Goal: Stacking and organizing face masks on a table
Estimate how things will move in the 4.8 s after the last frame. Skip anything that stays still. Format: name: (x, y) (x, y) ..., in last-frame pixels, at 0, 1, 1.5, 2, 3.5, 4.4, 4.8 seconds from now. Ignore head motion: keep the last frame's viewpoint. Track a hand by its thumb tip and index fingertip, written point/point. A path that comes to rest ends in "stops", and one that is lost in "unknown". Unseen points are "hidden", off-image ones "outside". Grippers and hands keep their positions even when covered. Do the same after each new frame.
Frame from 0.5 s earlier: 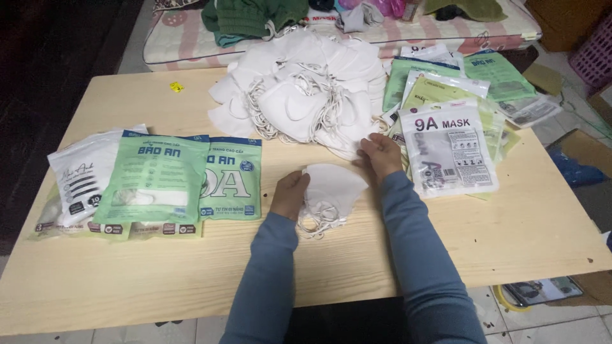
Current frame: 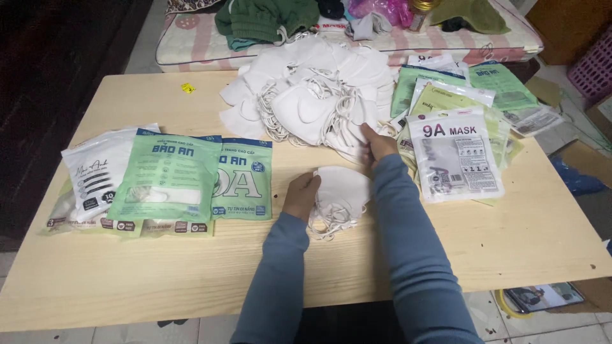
bunch of white masks: (361, 117) (359, 118) (391, 98) (367, 137) (380, 155) hidden hidden
thick bundle of folded white masks: (305, 111) (305, 111) (305, 111) (305, 111) (431, 124) (378, 151) (381, 148)
right hand: (362, 126)/(365, 140) (351, 131)/(362, 136) (401, 116)/(408, 113) (368, 133)/(366, 115) (436, 114)/(441, 108) (388, 153)/(391, 145) (370, 161)/(373, 155)

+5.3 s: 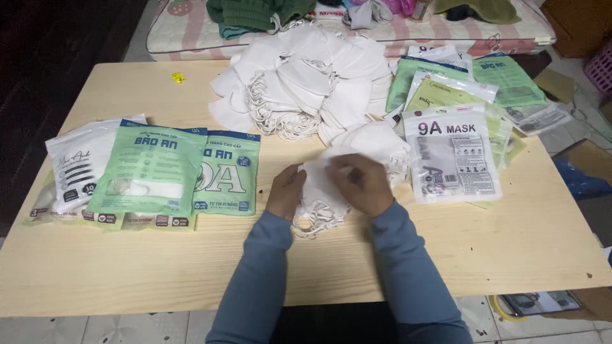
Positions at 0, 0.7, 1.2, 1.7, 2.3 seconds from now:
single folded white mask: (332, 172) (329, 187) (327, 184) stops
right hand: (338, 168)/(337, 160) (328, 179)/(325, 165) (332, 171)/(336, 163) (334, 170)/(337, 157) (333, 171)/(337, 165)

